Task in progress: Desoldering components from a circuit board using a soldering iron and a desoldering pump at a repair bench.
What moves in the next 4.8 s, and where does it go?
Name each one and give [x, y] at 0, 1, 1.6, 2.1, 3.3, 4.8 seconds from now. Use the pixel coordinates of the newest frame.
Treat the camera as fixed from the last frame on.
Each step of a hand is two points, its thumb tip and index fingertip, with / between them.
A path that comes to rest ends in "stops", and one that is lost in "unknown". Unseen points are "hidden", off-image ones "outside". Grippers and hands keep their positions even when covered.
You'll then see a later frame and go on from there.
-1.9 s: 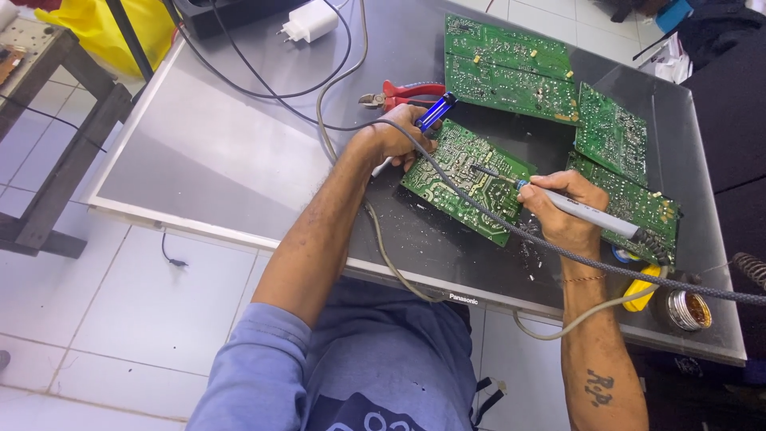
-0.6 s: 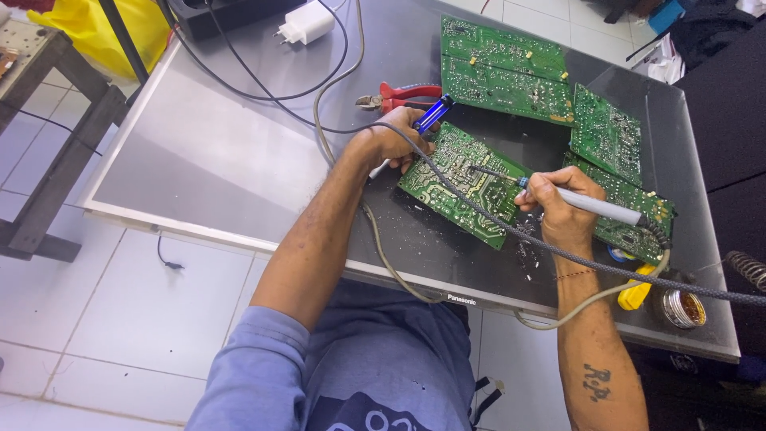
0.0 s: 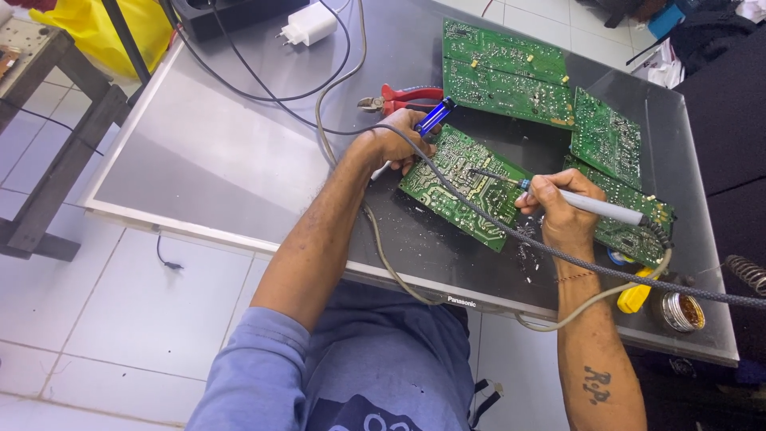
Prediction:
blue and silver desoldering pump: [416, 134] [417, 134] [416, 134] [415, 132] [478, 59] [443, 103]
left hand: [432, 151]/[436, 136] [435, 151]/[436, 136] [434, 153]/[437, 137] [430, 151]/[430, 138] [483, 4]/[478, 86] [462, 89]/[441, 78]

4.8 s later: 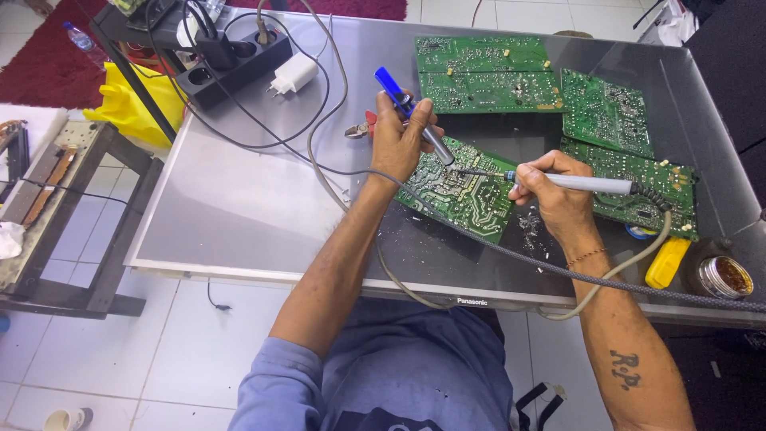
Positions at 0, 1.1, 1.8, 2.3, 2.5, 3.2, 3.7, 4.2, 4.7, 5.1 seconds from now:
blue and silver desoldering pump: [415, 116] [389, 148] [397, 161] stops
left hand: [428, 101]/[411, 94] [430, 138]/[407, 131] [425, 162]/[409, 155] [426, 162]/[415, 159] stops

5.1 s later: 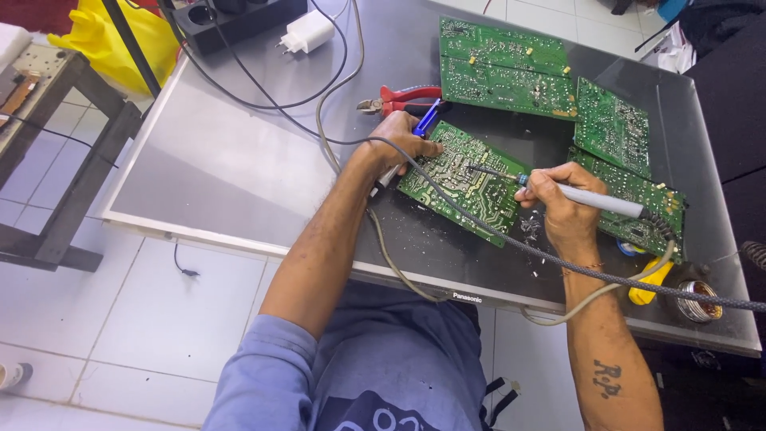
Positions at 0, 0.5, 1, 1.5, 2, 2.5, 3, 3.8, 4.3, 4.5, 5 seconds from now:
grey soldering iron: [578, 195] [577, 197] [575, 199] [573, 201] [573, 201] [574, 202] [575, 200] [577, 194] [584, 169] [584, 168] [585, 176]
right hand: [531, 172]/[533, 177] [528, 176]/[530, 178] [526, 177]/[529, 178] [523, 180]/[526, 177] [523, 179]/[526, 178] [525, 179]/[525, 178] [526, 178]/[527, 177] [530, 170]/[529, 172] [541, 155]/[540, 161] [541, 156]/[539, 160] [541, 161]/[539, 164]

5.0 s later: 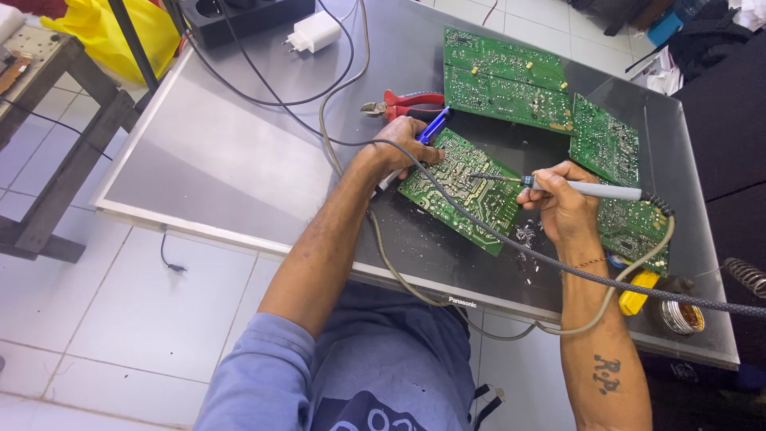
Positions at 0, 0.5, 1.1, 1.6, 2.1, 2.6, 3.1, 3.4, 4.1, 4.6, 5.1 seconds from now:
grey soldering iron: [582, 188] [579, 197] [576, 203] [557, 222] [547, 234] [553, 230] [555, 230] [556, 229] [566, 219] [568, 215] [571, 215]
right hand: [540, 172]/[538, 175] [534, 177]/[534, 181] [531, 180]/[530, 183] [512, 192]/[517, 197] [508, 197]/[511, 203] [512, 194]/[515, 202] [511, 198]/[513, 202] [513, 196]/[515, 201] [523, 191]/[524, 191] [526, 187]/[525, 190] [530, 185]/[530, 191]

